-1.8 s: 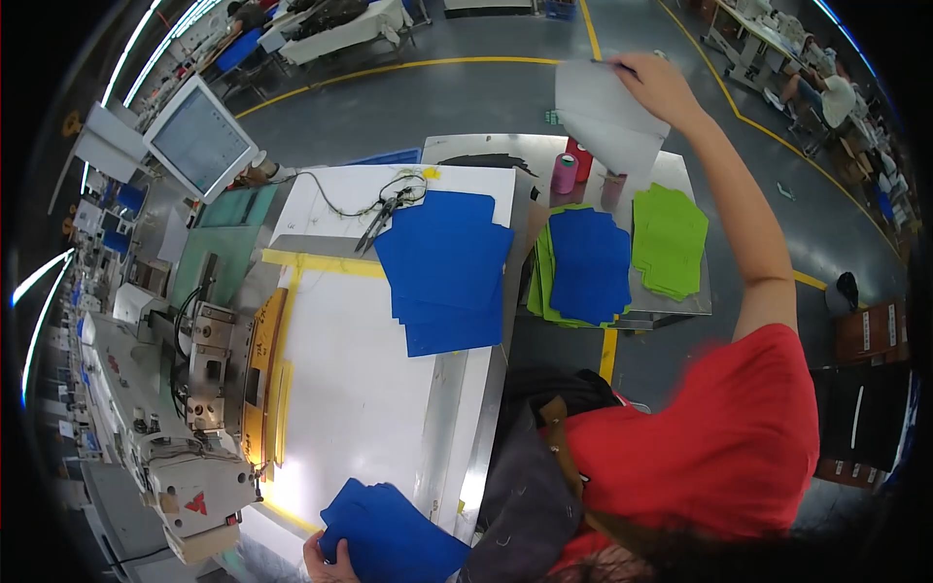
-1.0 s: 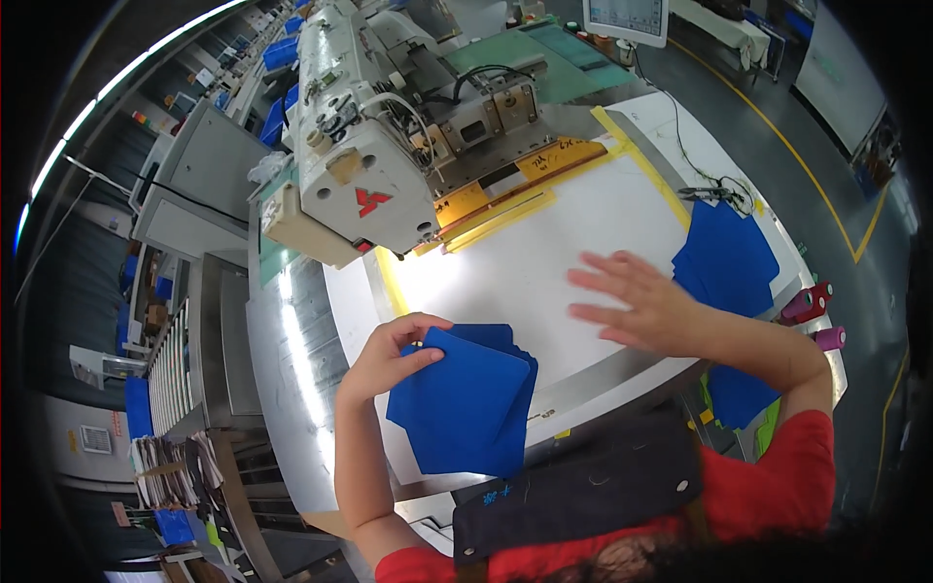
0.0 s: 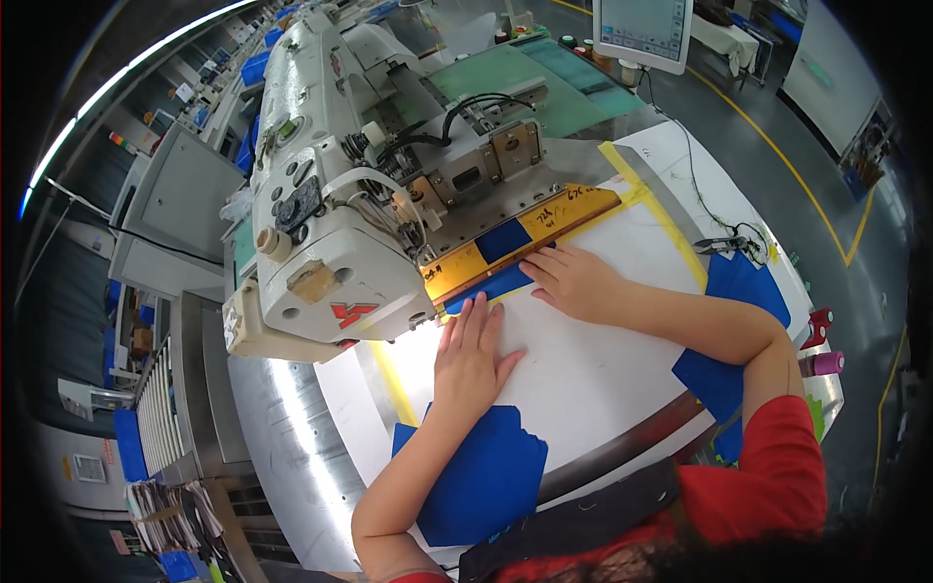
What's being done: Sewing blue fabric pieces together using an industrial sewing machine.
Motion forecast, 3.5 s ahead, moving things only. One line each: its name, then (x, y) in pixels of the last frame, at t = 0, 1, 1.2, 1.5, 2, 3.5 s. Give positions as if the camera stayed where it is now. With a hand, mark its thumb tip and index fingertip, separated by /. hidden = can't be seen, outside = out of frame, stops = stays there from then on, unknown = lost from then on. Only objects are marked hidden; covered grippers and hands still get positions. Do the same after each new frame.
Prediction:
smaller stack of blue fabric pieces: (481, 475) (481, 475) (481, 475) (481, 475) (483, 486) (366, 460)
larger stack of blue fabric pieces: (733, 313) (733, 313) (733, 313) (733, 313) (733, 352) (574, 421)
blue fabric piece: (496, 268) (503, 264) (502, 265) (505, 263) (508, 245) (508, 245)
right hand: (542, 296)/(531, 267) (542, 319)/(535, 276) (544, 319)/(537, 277) (538, 319)/(533, 276) (724, 318)/(703, 294) (581, 404)/(568, 385)

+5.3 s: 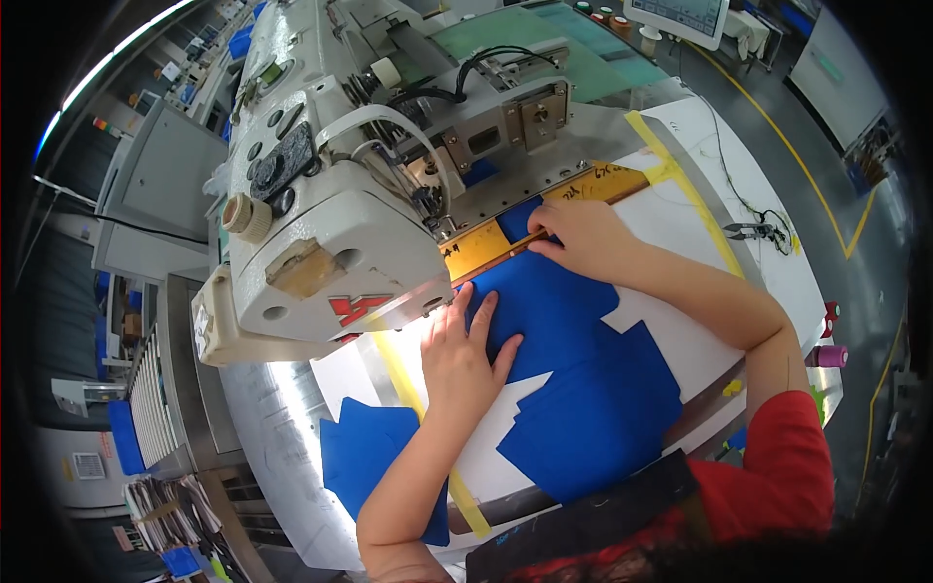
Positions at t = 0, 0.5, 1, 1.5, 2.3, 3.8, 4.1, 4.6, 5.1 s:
wide blue fabric piece: (542, 309) (534, 319) (529, 306) (531, 310) (529, 312) (516, 336) (518, 327) (515, 331) (514, 336)
left hand: (516, 339)/(494, 295) (509, 335)/(488, 293) (511, 335)/(484, 297) (516, 336)/(485, 295) (510, 337)/(483, 296) (483, 348)/(454, 319) (541, 336)/(528, 292) stops
right hand: (534, 247)/(536, 233) (527, 276)/(522, 259) (547, 291)/(531, 257) (552, 291)/(537, 256) (550, 292)/(535, 258) (568, 310)/(551, 268) (567, 311)/(550, 273) stops

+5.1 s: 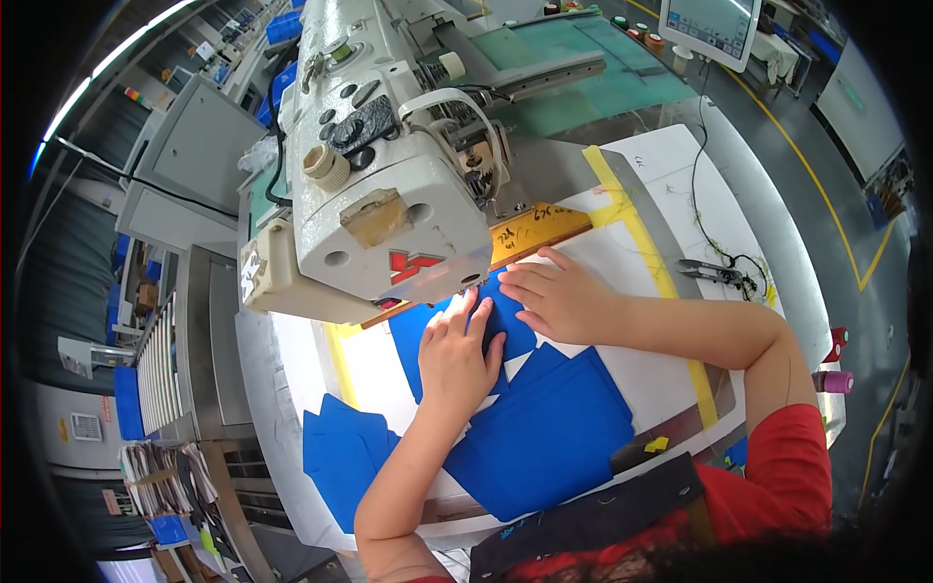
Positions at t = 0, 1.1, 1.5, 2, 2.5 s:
smaller stack of blue fabric pieces: (347, 455) (347, 455) (347, 455) (398, 435) (413, 424)
blue fabric piece: hidden hidden (484, 251) (488, 318) (858, 362)
wide blue fabric piece: (474, 332) (455, 322) (478, 311) (551, 268) (854, 389)
left hand: (496, 335)/(488, 300) (529, 441)/(494, 423) (452, 442)/(419, 416) (378, 449)/(345, 437) (439, 360)/(431, 336)
right hand: (521, 316)/(507, 288) (479, 376)/(463, 365) (504, 339)/(487, 330) (604, 269)/(603, 243) (871, 388)/(876, 377)

